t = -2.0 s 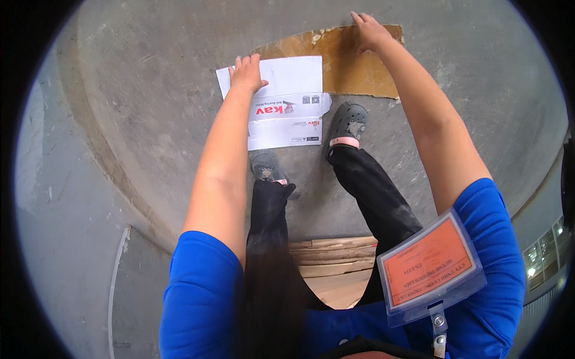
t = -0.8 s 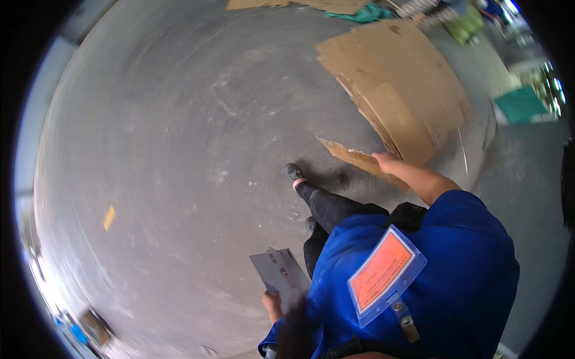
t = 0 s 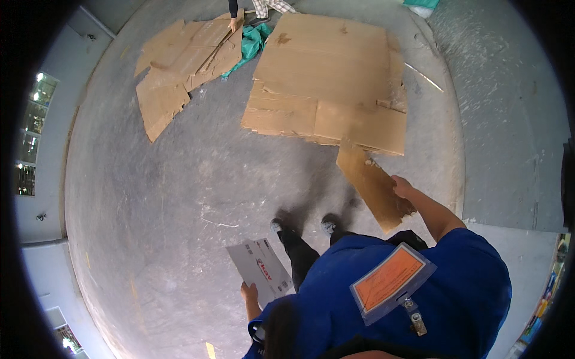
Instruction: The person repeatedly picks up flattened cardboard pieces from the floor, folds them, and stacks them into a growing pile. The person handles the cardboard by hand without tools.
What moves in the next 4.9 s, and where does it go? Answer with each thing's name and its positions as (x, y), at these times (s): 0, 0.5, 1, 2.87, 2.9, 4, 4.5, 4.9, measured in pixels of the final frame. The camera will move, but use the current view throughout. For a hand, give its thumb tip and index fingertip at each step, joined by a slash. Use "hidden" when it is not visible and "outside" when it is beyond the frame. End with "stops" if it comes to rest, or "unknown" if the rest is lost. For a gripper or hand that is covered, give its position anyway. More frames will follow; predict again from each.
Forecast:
white flattened kav box: (261, 268) (239, 251) (229, 215) (283, 262) (283, 263) (412, 298) (465, 295) (445, 278)
torn dark brown cardboard strip: (373, 187) (380, 186) (426, 177) (418, 202) stops
left hand: (253, 284)/(247, 281) (232, 264)/(227, 258) (214, 236)/(213, 229) (252, 271)/(254, 265) (253, 273)/(255, 266) (377, 302)/(377, 302) (345, 271)/(348, 268) (351, 260)/(349, 258)
right hand: (395, 187)/(391, 180) (401, 208)/(404, 200) (431, 203)/(435, 199) (308, 275)/(318, 270) (310, 278)/(320, 273) (407, 324)/(415, 313) (457, 326)/(464, 320) (448, 307)/(455, 299)

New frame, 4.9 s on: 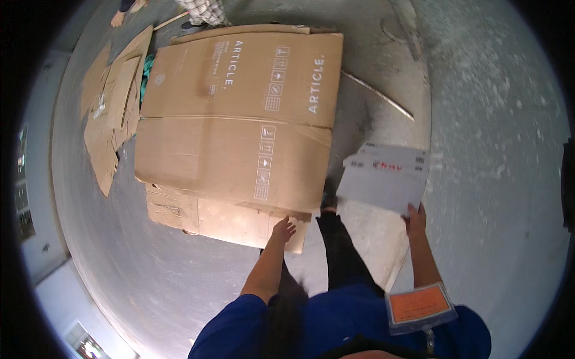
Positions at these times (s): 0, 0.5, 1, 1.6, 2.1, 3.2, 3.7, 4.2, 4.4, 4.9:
white flattened kav box: (385, 178) (375, 183) (399, 192) (398, 164) (375, 187) (333, 145) (311, 125) (323, 145) (323, 140) (320, 123)
large flattened ARTICLE box: (237, 118) (226, 147) (229, 159) (232, 143) (245, 153) (227, 128) (230, 131) (243, 148) (239, 163) (232, 184)
left hand: (284, 216)/(284, 221) (267, 230)/(273, 236) (263, 246)/(268, 242) (234, 251)/(240, 240) (263, 244)/(268, 241) (211, 242)/(225, 237) (223, 247)/(236, 245) (233, 265)/(238, 260) (225, 278)/(227, 271) (218, 291)/(212, 287)
right hand: (410, 204)/(414, 198) (416, 218)/(413, 214) (426, 224)/(429, 216) (417, 197)/(417, 191) (392, 223)/(392, 219) (354, 172)/(350, 169) (316, 142)/(317, 140) (333, 130)/(329, 135) (358, 92)/(341, 97) (344, 133)/(344, 128)

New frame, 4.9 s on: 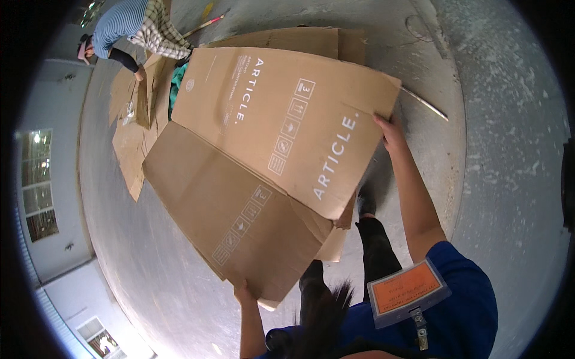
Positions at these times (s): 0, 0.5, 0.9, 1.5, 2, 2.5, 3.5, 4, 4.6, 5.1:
white flattened kav box: (350, 105) (342, 82) hidden hidden hidden hidden hidden hidden hidden hidden
large flattened ARTICLE box: (259, 172) (251, 184) (251, 169) (268, 158) (276, 153) stops
left hand: (245, 279)/(240, 274) (187, 273)/(184, 269) (162, 244)/(160, 239) (206, 262)/(199, 244) (218, 277)/(220, 265) (219, 287)/(219, 276) (227, 315)/(224, 308) (206, 305)/(206, 302) (166, 252)/(165, 246) (161, 213)/(161, 203)
right hand: (376, 116)/(376, 110) (390, 229)/(392, 220) (351, 262)/(355, 253) (327, 248)/(333, 243) (328, 240)/(331, 239) (340, 231)/(342, 233) (323, 302)/(326, 307) (262, 274)/(269, 277) (204, 201)/(215, 205) (212, 147)/(224, 155)

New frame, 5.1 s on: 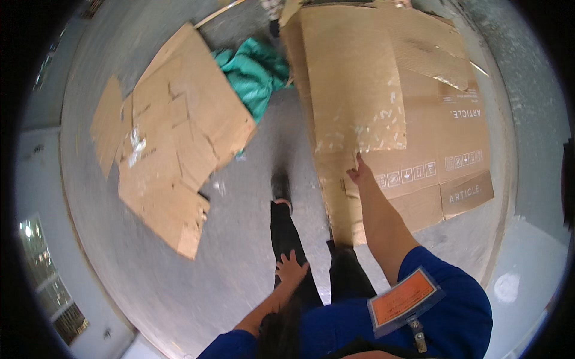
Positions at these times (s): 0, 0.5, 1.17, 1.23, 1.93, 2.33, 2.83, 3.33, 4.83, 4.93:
cardboard sheet with white flecks: (352, 77) (340, 67) (311, 57) (311, 55) (317, 55) (313, 55) (332, 48) (330, 63) (343, 67) (343, 67)
ragged textured cardboard piece: (428, 47) (428, 47) (428, 47) (428, 47) (406, 42) (412, 40) (415, 65) (408, 81) (384, 179) (384, 179)
left hand: (306, 267)/(291, 252) (276, 245)/(267, 230) (263, 165)/(268, 161) (248, 127)/(265, 129) (286, 98)/(282, 98) (285, 96)/(277, 98) (313, 71)/(301, 72) (307, 73)/(297, 73) (266, 214)/(266, 198) (267, 212)/(267, 196)
right hand: (358, 152)/(359, 160) (357, 140)/(356, 142) (335, 147)/(337, 147) (335, 147)/(335, 146) (387, 58)/(381, 64) (396, 59)/(393, 57) (425, 122)/(419, 120) (418, 118)/(415, 119) (358, 231)/(360, 234) (357, 231)/(358, 233)

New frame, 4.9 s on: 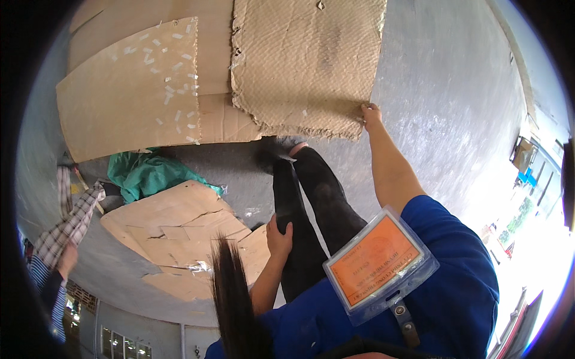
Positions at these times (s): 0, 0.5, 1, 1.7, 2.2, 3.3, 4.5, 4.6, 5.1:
ragged textured cardboard piece: (307, 61) (308, 65) (291, 50) stops
large stained cardboard sheet: (166, 208) (166, 208) (166, 208) (166, 208) (170, 207) (131, 310) (121, 304) (118, 303) (124, 292)
left hand: (291, 225)/(275, 215) (290, 222)/(274, 211) (296, 222)/(278, 214) (275, 234)/(265, 230) (249, 248)/(243, 243) (233, 245)/(235, 240) (109, 307)/(112, 302) (112, 308)/(114, 303) (127, 302)/(129, 299)
right hand: (360, 105)/(363, 103) (361, 106)/(366, 102) (359, 94)/(376, 87) (279, 184)/(273, 168) (191, 177)/(187, 162) (122, 324)/(118, 316) (180, 334)/(178, 328) stops

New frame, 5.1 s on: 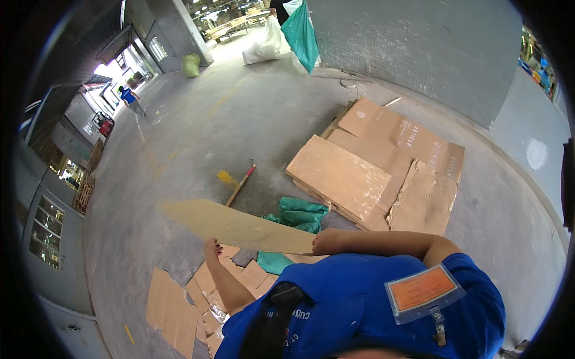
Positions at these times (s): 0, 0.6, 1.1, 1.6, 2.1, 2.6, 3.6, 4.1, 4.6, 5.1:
large stained cardboard sheet: (243, 229) (290, 163) (350, 91) (420, 76) (430, 71) (430, 59) (419, 136) (402, 174) (381, 187) (378, 187)
left hand: (214, 238)/(217, 241) (202, 111)/(205, 115) outside outside (408, 16)/(408, 18) (406, 16)/(407, 17) (367, 160)/(365, 164) (357, 197)/(353, 202) (357, 216)/(351, 220) (357, 219)/(353, 225)
right hand: (320, 253)/(321, 251) (353, 88)/(349, 80) unknown

